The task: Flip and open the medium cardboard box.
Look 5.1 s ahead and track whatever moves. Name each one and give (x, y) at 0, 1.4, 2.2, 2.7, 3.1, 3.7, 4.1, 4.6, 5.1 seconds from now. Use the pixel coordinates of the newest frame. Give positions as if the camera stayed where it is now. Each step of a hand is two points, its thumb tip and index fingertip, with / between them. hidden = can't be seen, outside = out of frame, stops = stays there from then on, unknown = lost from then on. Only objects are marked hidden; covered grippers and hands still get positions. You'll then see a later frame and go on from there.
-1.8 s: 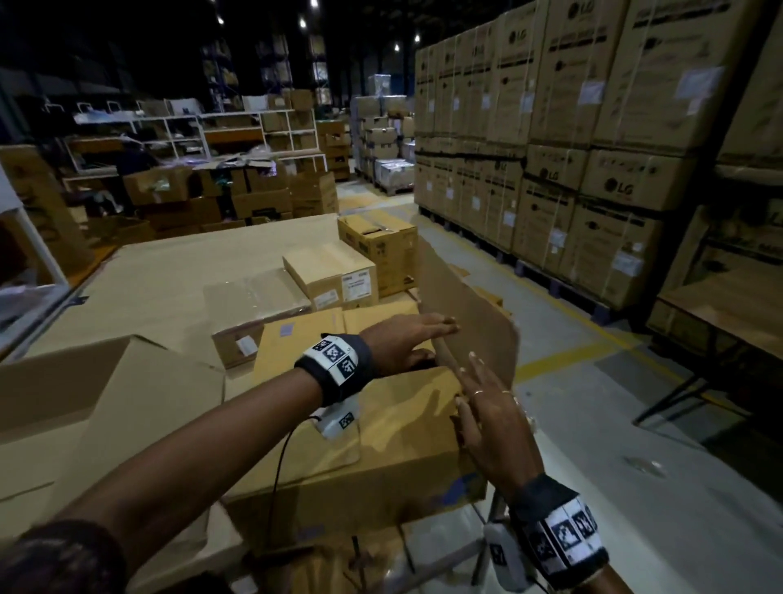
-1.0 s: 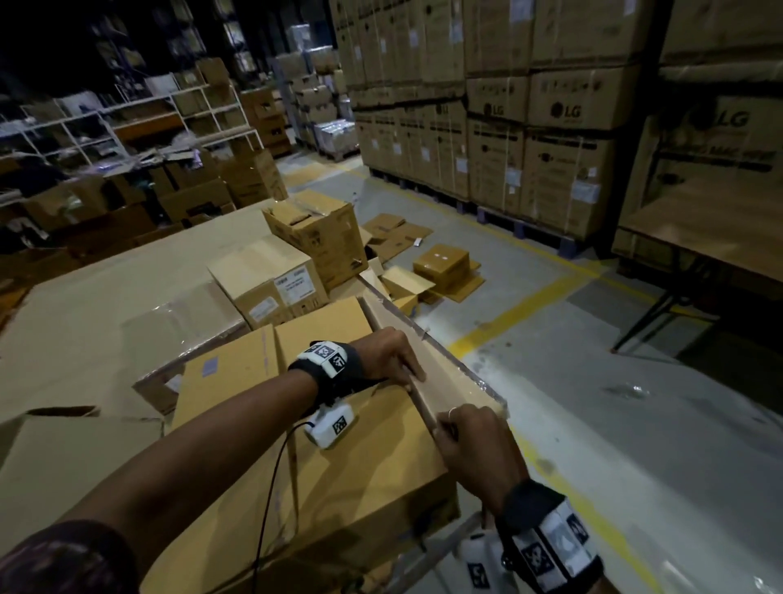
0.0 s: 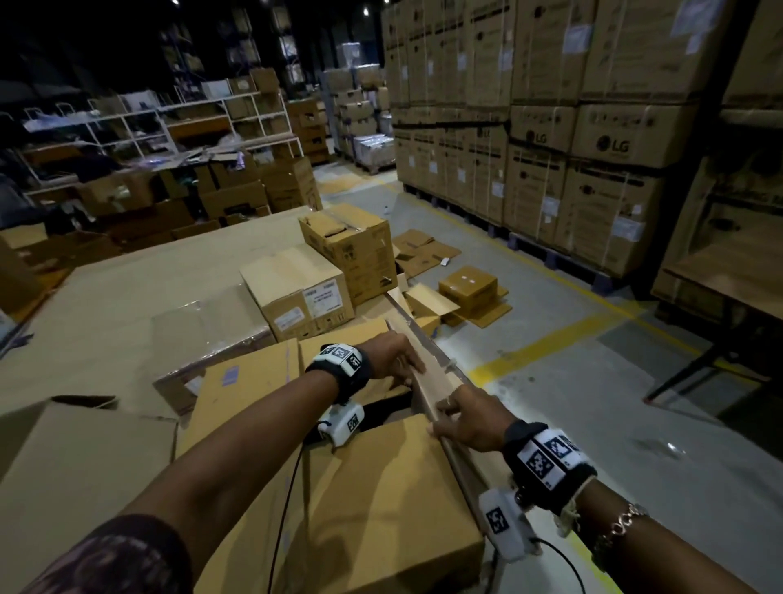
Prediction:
medium yellow-brown cardboard box: (343, 459) (252, 526) (272, 488) (283, 482) (291, 463) (285, 484) (297, 476) (289, 449) (311, 409)
left hand: (406, 380)/(422, 367) (164, 536)/(155, 470) outside (149, 581)/(135, 555) (150, 531)/(140, 488) (178, 481)/(181, 454) (237, 471)/(242, 468) (261, 392)/(262, 340) (282, 354)/(274, 336)
right hand: (428, 427)/(447, 423) (193, 382)/(191, 389) (175, 481)/(139, 481) (182, 482)/(154, 475) (196, 458)/(180, 433) (220, 442)/(205, 427) (306, 454)/(314, 452) (283, 366)/(272, 325) (318, 340)/(312, 306)

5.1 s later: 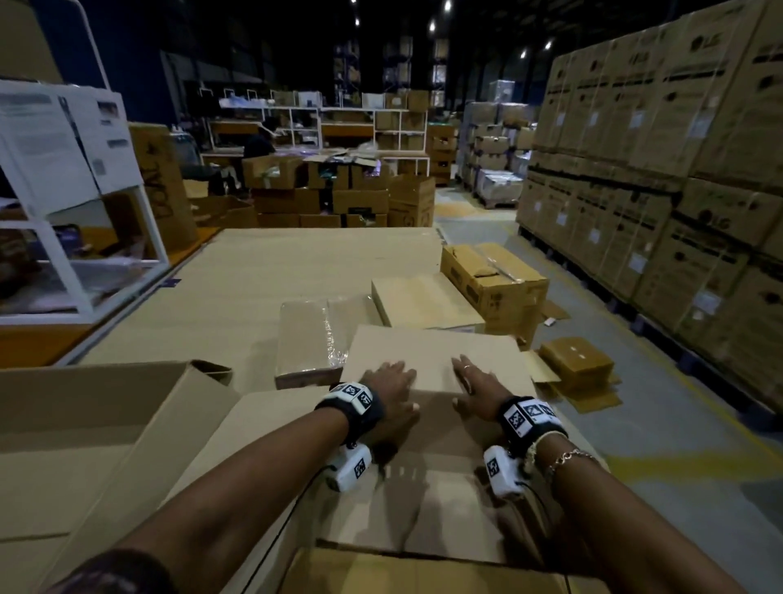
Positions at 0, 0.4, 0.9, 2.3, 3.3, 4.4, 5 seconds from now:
medium yellow-brown cardboard box: (428, 478) (433, 478) (433, 486) outside outside outside outside
left hand: (416, 403)/(409, 376) (410, 390)/(415, 366) (406, 395)/(422, 377) outside/(398, 588) outside outside outside
right hand: (455, 399)/(456, 356) (452, 401)/(449, 365) (468, 404)/(468, 372) outside outside outside outside

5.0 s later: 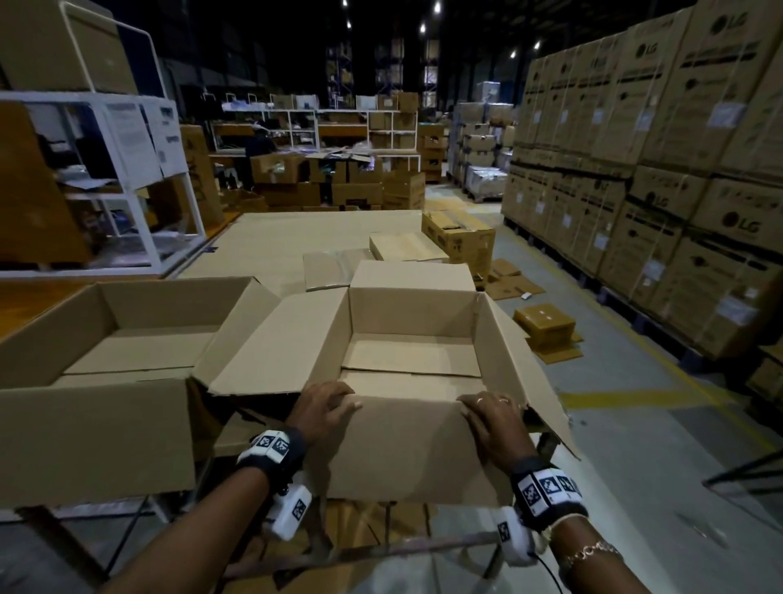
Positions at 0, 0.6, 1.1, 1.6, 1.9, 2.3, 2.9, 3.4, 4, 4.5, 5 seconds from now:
medium yellow-brown cardboard box: (411, 374) (410, 377) (414, 382) (405, 369) (396, 361) (384, 354) (333, 296) (214, 285) (30, 292) (37, 292) (23, 306)
left hand: (360, 399)/(352, 400) (341, 411)/(324, 393) (313, 392)/(281, 371) (306, 348)/(295, 311) (304, 312)/(322, 271) (293, 313)/(315, 295) (175, 236)/(190, 232) outside outside outside outside
right hand: (467, 409)/(458, 402) (494, 405)/(492, 395) (505, 412)/(533, 390) (535, 340)/(567, 304) (511, 322)/(500, 295) (491, 321)/(484, 312) (453, 231)/(449, 198) (359, 206)/(360, 168) (184, 208)/(176, 183) (157, 207)/(153, 191) (159, 229)/(146, 210)

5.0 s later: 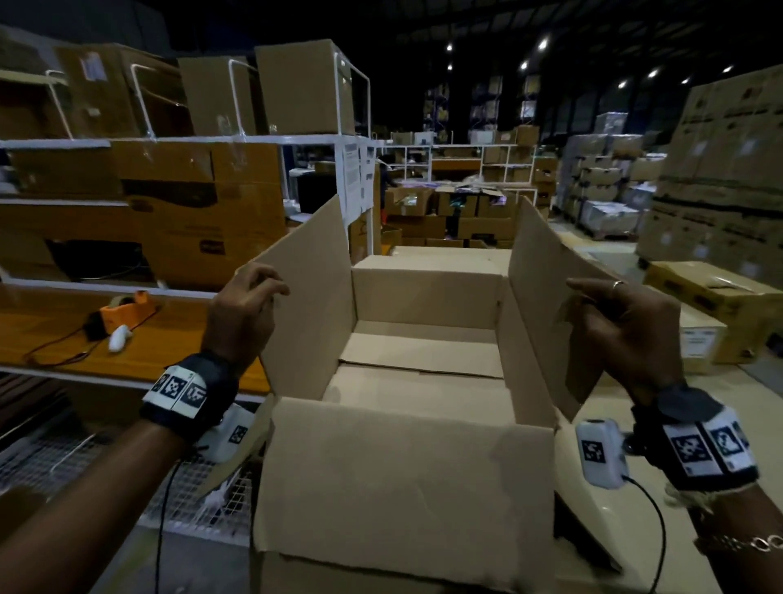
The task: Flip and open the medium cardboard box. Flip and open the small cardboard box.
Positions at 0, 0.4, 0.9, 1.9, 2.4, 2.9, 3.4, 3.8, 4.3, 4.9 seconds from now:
medium yellow-brown cardboard box: (416, 386) (422, 397) (400, 429) (401, 431) (397, 431) (395, 432) (402, 434) (397, 434) (372, 417) (372, 417)
left hand: (269, 291)/(278, 291) (261, 325)/(266, 326) (255, 376)/(260, 366) (302, 404)/(292, 366) (341, 479)/(337, 457) (334, 468)/(327, 444) (313, 497)/(292, 440) (323, 494)/(308, 441) (577, 460)/(552, 412) (707, 400)/(667, 366)
right hand: (583, 303)/(572, 278) (573, 310)/(557, 286) (515, 381)/(493, 351) (479, 417)/(480, 389) (357, 483)/(368, 464) (371, 469)/(379, 459) (463, 456)/(502, 456) (467, 458)/(492, 439) (626, 448)/(633, 415) (757, 401)/(754, 378)

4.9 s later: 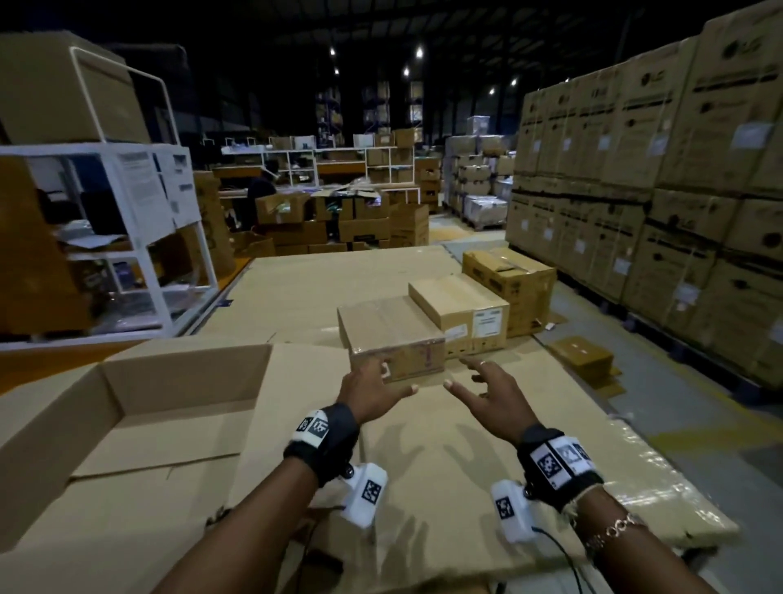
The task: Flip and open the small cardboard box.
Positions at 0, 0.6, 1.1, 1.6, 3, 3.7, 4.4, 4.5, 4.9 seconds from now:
small taped cardboard box with purple print: (389, 337) (394, 334) (391, 338) (407, 358) (466, 417) (473, 398) (490, 409) (493, 411) (501, 418)
left hand: (417, 389)/(397, 360) (398, 350)/(365, 334) (394, 363)/(366, 343) (439, 391)/(389, 367) (466, 440)/(433, 410) (477, 460)/(440, 389) (476, 514)/(471, 449) (483, 518)/(474, 456) (484, 501)/(480, 460)
right hand: (447, 383)/(459, 359) (432, 330)/(440, 321) (416, 345)/(425, 334) (445, 370)/(450, 352) (523, 427)/(532, 386) (537, 441)/(527, 384) (549, 491)/(586, 420) (547, 487)/(591, 423) (562, 481)/(611, 421)

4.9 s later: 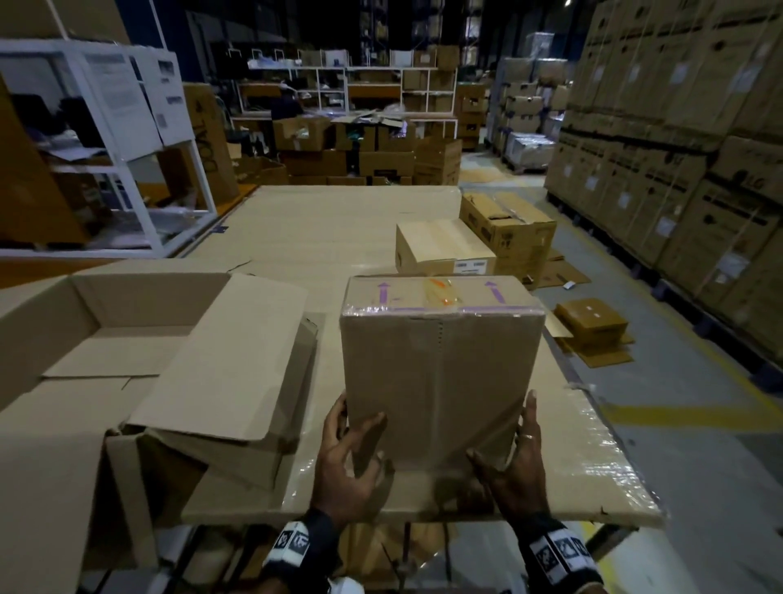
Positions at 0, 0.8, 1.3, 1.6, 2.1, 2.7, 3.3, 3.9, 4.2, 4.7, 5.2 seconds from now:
small taped cardboard box with purple print: (438, 374) (433, 369) (446, 347) (449, 377) (443, 400) (445, 395) (432, 396) (427, 410) (431, 406) (431, 403) (420, 405)
left hand: (380, 452)/(381, 413) (378, 311)/(373, 279) (387, 377)/(381, 328) (395, 444)/(392, 396) (383, 473)/(373, 421) (429, 450)/(408, 402) (354, 419)/(352, 354) (363, 412)/(355, 426) (364, 403)/(358, 413) (369, 384)/(364, 393) (358, 368)/(361, 341)
right hand: (468, 443)/(535, 392) (485, 320)/(499, 283) (491, 381)/(513, 328) (484, 445)/(543, 366) (500, 497)/(514, 423) (459, 388)/(448, 371) (381, 343)/(357, 333) (376, 383)/(359, 386) (374, 376)/(360, 377) (378, 365)/(377, 354) (398, 369)/(392, 354)

